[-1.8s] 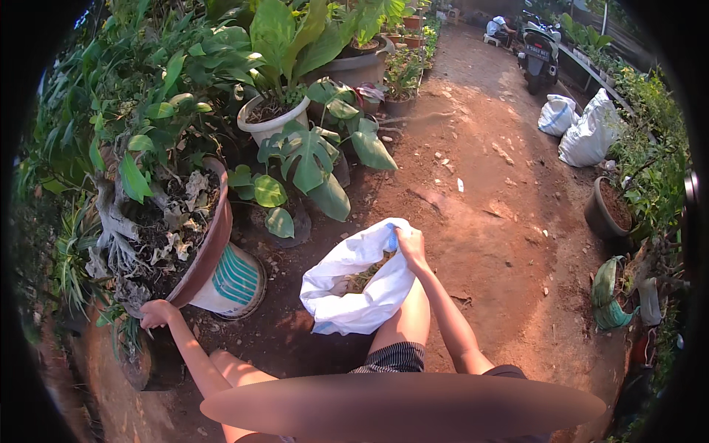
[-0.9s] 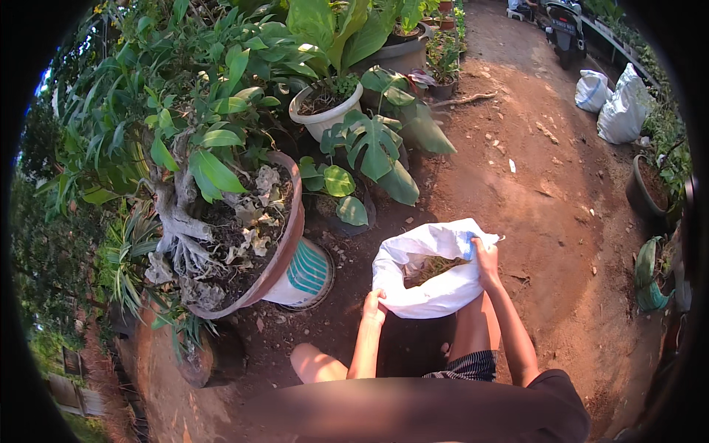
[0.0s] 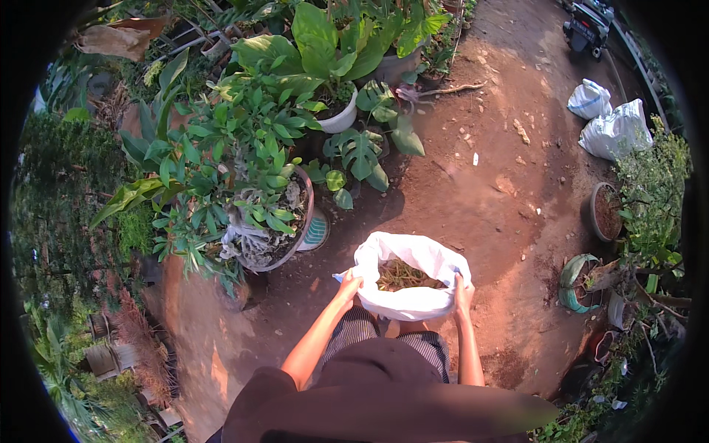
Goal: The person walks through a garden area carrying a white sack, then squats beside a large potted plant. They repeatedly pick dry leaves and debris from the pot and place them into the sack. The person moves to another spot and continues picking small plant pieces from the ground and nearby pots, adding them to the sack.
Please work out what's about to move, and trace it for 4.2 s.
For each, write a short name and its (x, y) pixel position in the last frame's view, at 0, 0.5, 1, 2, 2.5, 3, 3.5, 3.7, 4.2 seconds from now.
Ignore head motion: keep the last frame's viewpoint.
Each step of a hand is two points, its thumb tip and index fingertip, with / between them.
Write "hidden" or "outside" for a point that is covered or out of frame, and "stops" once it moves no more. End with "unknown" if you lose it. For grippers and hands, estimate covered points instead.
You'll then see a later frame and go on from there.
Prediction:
white woven sack with blue stripe: (408, 277) (449, 222) (478, 150) (520, 79) (499, 69) (483, 81) (485, 87) stops
left hand: (362, 283)/(363, 272) (405, 218)/(405, 206) (444, 126)/(440, 122) (505, 63)/(500, 60) (489, 58)/(484, 54) (482, 76)/(475, 75) (474, 69)/(467, 68) (472, 64)/(466, 64) (469, 74)/(462, 70)
right hand: (457, 274)/(454, 274) (502, 218)/(499, 218) (524, 139)/(522, 144) (552, 66)/(551, 69) (523, 50)/(523, 52) (503, 57)/(501, 58) (495, 69)/(494, 68) (495, 63)/(492, 58) (505, 23)/(504, 17)

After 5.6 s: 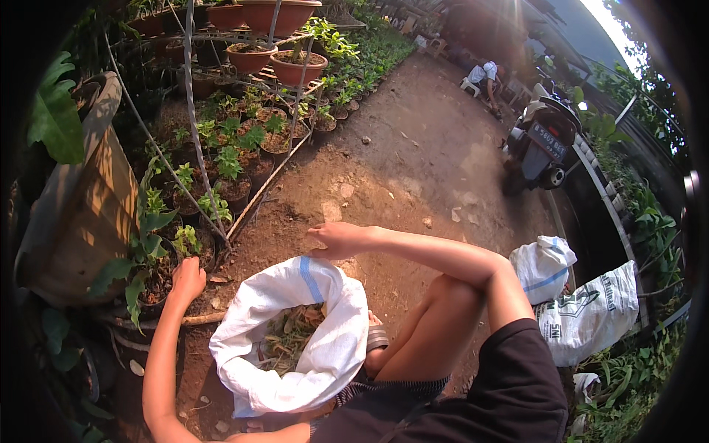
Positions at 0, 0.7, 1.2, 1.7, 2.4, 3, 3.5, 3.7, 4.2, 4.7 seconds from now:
left hand: (201, 271)/(195, 268) (199, 258)/(197, 254) (201, 246)/(196, 235) (200, 249)/(199, 255) (205, 250)/(202, 253) (219, 257)/(215, 264) (239, 269)/(236, 276) (262, 288)/(257, 293) (291, 330)/(286, 330) (294, 332)/(289, 331)
right hand: (310, 256)/(314, 241) (312, 264)/(319, 255) (312, 270)/(322, 262) (322, 270)/(309, 256) (312, 274)/(298, 258) (307, 275)/(301, 258) (306, 270)/(299, 250) (305, 271)/(297, 250) (309, 273)/(298, 253) (307, 277)/(297, 255)

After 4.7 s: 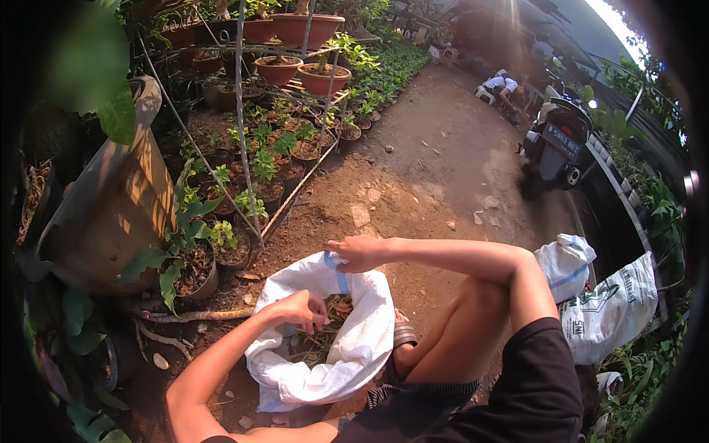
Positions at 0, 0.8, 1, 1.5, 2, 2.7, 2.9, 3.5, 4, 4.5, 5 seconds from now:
white woven sack with blue stripe: (323, 332) (318, 314) (324, 325) (322, 333) (324, 332) (318, 334) stops
left hand: (327, 323)/(322, 323) (326, 324)/(325, 317) (319, 313)/(319, 304) (328, 310)/(322, 309) (329, 311)/(322, 316) (322, 311)/(310, 314) (310, 305)/(298, 308) (256, 258)/(249, 259) (230, 250)/(225, 249) (231, 253)/(229, 255) (249, 280)/(246, 285)
right hand: (341, 270)/(330, 250) (337, 241)/(322, 227) (347, 253)/(337, 229) (266, 275)/(262, 268) (220, 253)/(220, 244) (227, 249)/(228, 247) (276, 252)/(277, 250) (325, 315)/(328, 308) (334, 316)/(338, 311) (295, 249)/(299, 246) (264, 224)/(263, 225)

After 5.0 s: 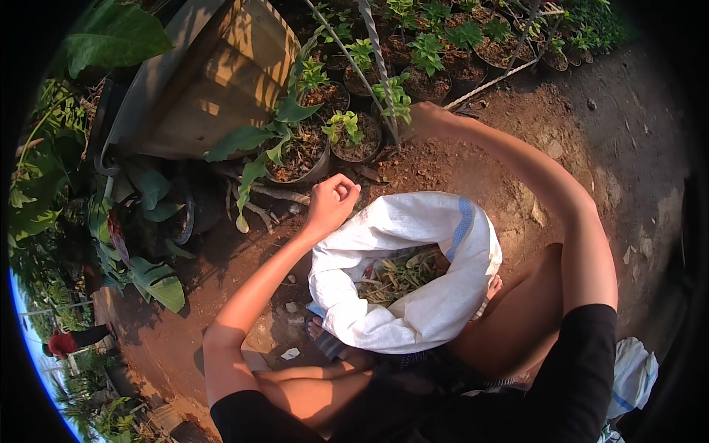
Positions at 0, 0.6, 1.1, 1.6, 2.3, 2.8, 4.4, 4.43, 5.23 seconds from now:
white woven sack with blue stripe: (403, 272) (403, 272) (403, 272) (402, 276) (402, 271) (423, 239) (477, 217) (481, 218) (475, 248)
left hand: (358, 188)/(353, 192) (354, 216)/(352, 217) (344, 215)/(341, 217) (365, 241)/(365, 208) (368, 217)/(371, 206) (411, 167)/(417, 153) (438, 152)/(449, 133) (441, 152)/(456, 137) (455, 206)/(467, 167)
right hand: (409, 121)/(409, 121) (394, 121)/(393, 113) (395, 118)/(399, 113) (406, 226)/(401, 225) (405, 261)/(406, 249) (495, 149)/(496, 142) (550, 237)/(539, 231) (557, 237)/(542, 233) (532, 265)/(551, 246)

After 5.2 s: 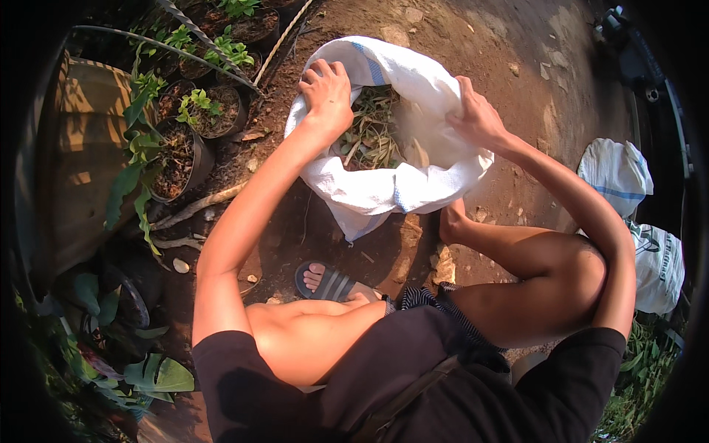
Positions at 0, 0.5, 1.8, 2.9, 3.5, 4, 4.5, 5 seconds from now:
left hand: (342, 108)/(330, 67) (318, 86)/(319, 63) (252, 86)/(249, 91) (210, 70)/(218, 72) (204, 76)/(214, 72) (240, 82)/(238, 87) (375, 81)/(363, 83) (383, 104)/(377, 100)
right hand: (451, 111)/(458, 84) (458, 91)/(457, 79) (321, 35)/(326, 31) (357, 47)/(366, 47) (359, 51)/(369, 50) (358, 51)/(368, 48) (359, 48)/(369, 41) (359, 55)/(368, 40)

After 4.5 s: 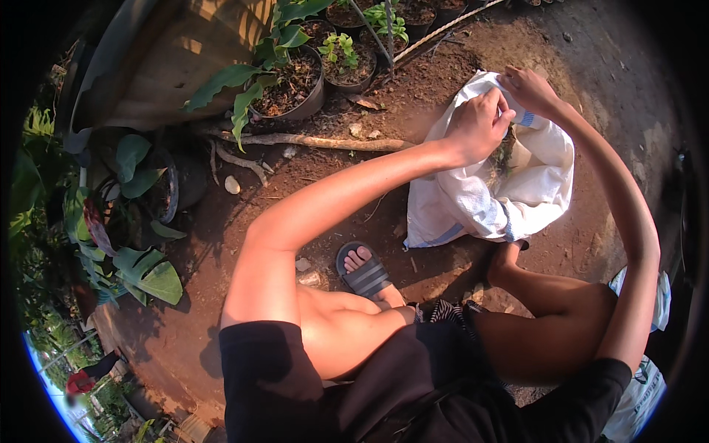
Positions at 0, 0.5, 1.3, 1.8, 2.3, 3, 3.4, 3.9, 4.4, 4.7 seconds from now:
white woven sack with blue stripe: (493, 168) (495, 169) (497, 162) (495, 163) (500, 170) (503, 172) (504, 174) (504, 182) (495, 171) (492, 169)
small dry brown leaf: (364, 102) (364, 102) (364, 102) (371, 106) (377, 109) hidden hidden hidden hidden hidden
left hand: (511, 114)/(500, 111) (506, 136)/(501, 131) (480, 125)/(473, 92) (427, 79)/(414, 85) (380, 107)/(382, 95) (391, 96)/(384, 98) (450, 61)/(444, 65) (552, 184)/(541, 171) (421, 66)/(421, 73) (347, 112)/(342, 108)
right hand: (498, 79)/(506, 78) (497, 85)/(506, 77) (529, 73)/(527, 70) (534, 86)/(537, 100) (533, 92)/(540, 105) (536, 96)/(541, 108) (531, 103)/(538, 112) (529, 110)/(532, 119) stops

